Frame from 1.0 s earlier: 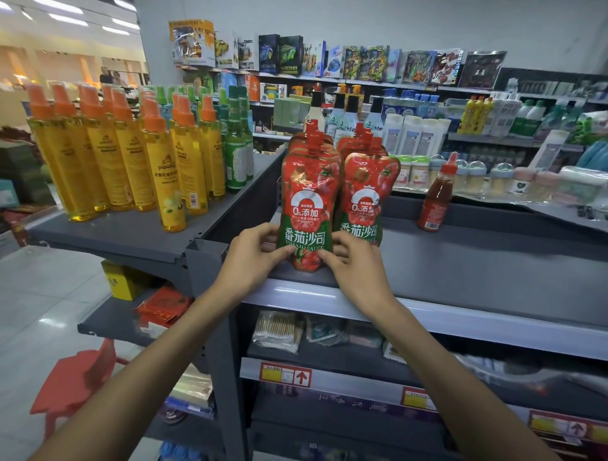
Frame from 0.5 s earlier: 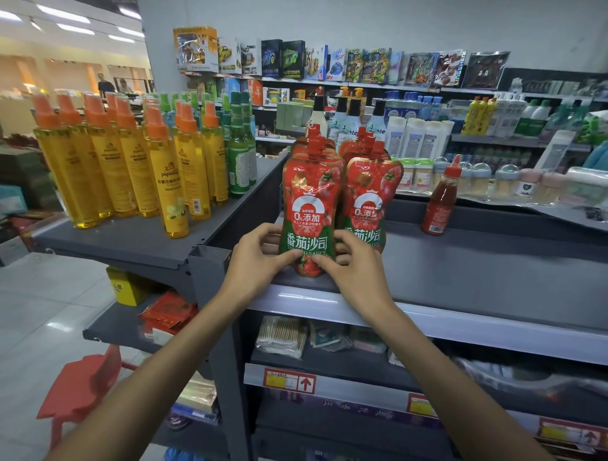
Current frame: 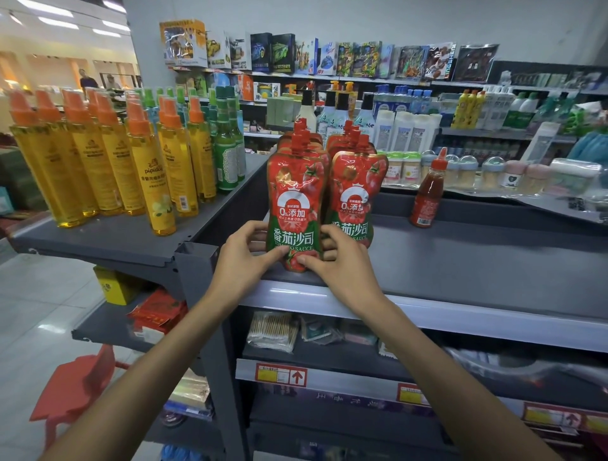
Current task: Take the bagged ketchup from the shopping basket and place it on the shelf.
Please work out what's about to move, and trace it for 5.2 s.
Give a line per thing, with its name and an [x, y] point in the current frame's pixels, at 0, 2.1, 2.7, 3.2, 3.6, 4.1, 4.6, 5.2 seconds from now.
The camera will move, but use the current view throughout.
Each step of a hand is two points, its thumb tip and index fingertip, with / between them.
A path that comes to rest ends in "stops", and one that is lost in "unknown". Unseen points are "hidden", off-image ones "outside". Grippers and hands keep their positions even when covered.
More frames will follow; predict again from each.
left hand: [288, 248]/[274, 228] outside outside outside outside outside outside outside
right hand: [298, 257]/[310, 233] outside unknown

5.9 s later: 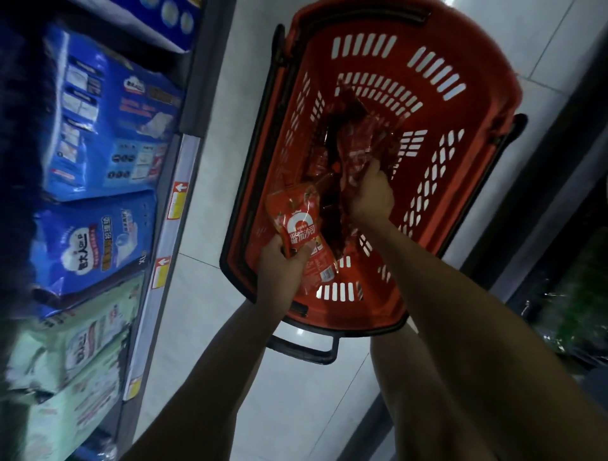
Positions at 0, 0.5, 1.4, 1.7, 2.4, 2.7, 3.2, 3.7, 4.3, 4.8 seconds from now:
red ketchup pouch: [303, 236] [308, 230] [251, 263] hidden hidden hidden hidden hidden hidden hidden
red ketchup pouch: [361, 152] [360, 158] [447, 348] hidden hidden hidden hidden hidden hidden hidden
left hand: [312, 239]/[299, 233] [322, 237]/[305, 228] [259, 333]/[251, 285] unknown
right hand: [351, 179]/[372, 165] [355, 198]/[379, 186] outside unknown

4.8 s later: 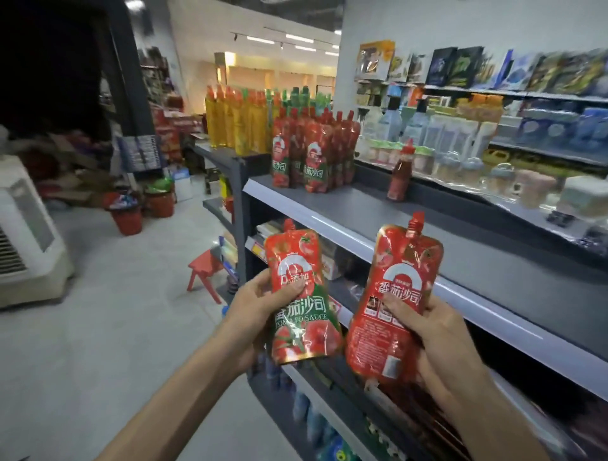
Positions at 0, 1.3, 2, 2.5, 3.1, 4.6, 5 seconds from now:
red ketchup pouch: [299, 295] [310, 160] [294, 161] [304, 155] [307, 162] [307, 159] [304, 158]
red ketchup pouch: [394, 302] [367, 181] stops
left hand: [306, 288]/[296, 275] [310, 161]/[318, 158] [293, 155]/[299, 148] [277, 163]/[273, 144] [280, 175]/[278, 160] [278, 174]/[274, 161] [277, 174]/[274, 158]
right hand: [387, 298]/[387, 286] [356, 190]/[373, 183] [286, 179]/[299, 169] [292, 168]/[304, 163] [294, 186]/[310, 176] stops

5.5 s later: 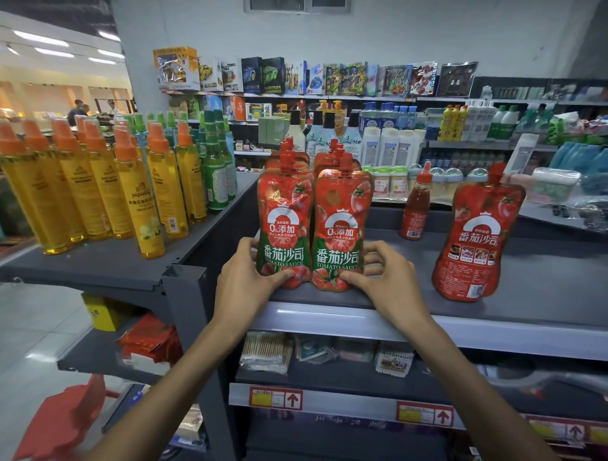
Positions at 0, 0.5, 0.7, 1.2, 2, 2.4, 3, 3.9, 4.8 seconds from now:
red ketchup pouch: [477, 240] [477, 240] [477, 240] [477, 240] [480, 235] [456, 242] [437, 235] [380, 200] [382, 195]
left hand: [296, 270]/[263, 245] [295, 273]/[255, 240] [287, 276]/[256, 245] [481, 266]/[463, 237] [518, 265]/[472, 240] [447, 247]/[450, 241] [437, 235]/[432, 223] [423, 305]/[400, 296] [422, 304]/[398, 291]
right hand: [341, 275]/[356, 254] [347, 275]/[364, 249] [366, 281]/[379, 252] [527, 267]/[537, 252] [481, 294]/[477, 264] [485, 273]/[486, 253] [442, 268]/[442, 245] [375, 223]/[385, 215] [375, 228]/[390, 218]

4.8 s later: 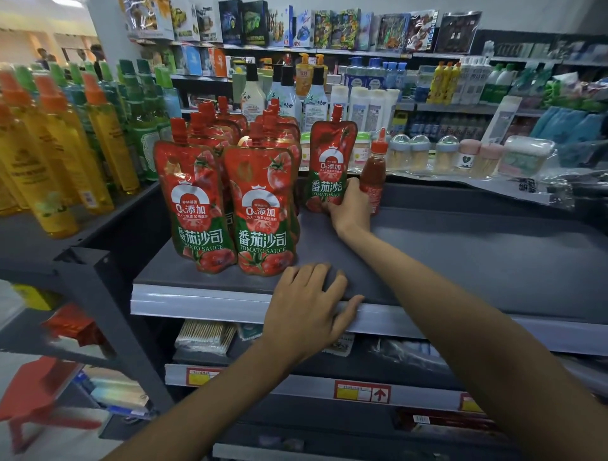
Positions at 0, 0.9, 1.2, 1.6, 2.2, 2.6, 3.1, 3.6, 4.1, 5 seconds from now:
left hand: [352, 291]/[333, 275] [352, 291]/[332, 276] [351, 291]/[332, 275] [351, 291]/[331, 274] [351, 291]/[333, 278] [372, 299]/[371, 297] outside outside outside outside
right hand: [325, 203]/[342, 192] [334, 215]/[337, 199] [323, 216]/[323, 203] [323, 215]/[326, 202] [329, 223]/[327, 214] [446, 277]/[435, 266] outside outside outside outside

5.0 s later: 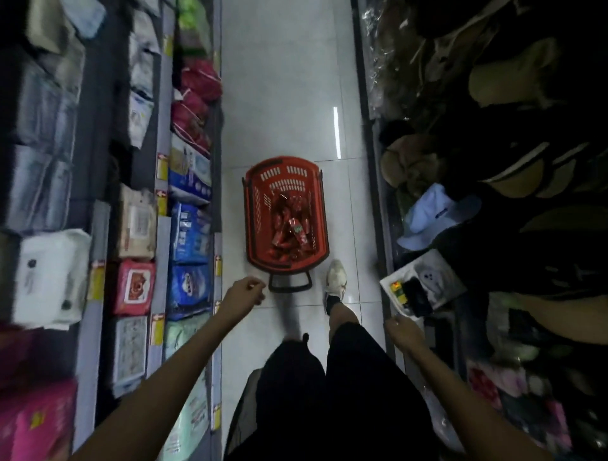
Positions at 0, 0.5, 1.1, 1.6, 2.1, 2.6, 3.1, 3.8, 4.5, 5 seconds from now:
red ketchup pouch: [297, 231] [297, 231] [295, 226] [288, 222] [246, 180] [183, 133] outside hidden hidden hidden
left hand: [260, 288]/[265, 291] [250, 265]/[253, 268] [256, 229]/[241, 219] [259, 225]/[242, 217] [244, 190]/[244, 172] [185, 149]/[194, 149] [59, 225]/outside unknown
right hand: [391, 324]/[390, 331] [303, 220]/[303, 224] [295, 240]/[301, 226] [295, 235]/[295, 220] [258, 196]/[248, 171] [200, 88]/[200, 86] outside unknown

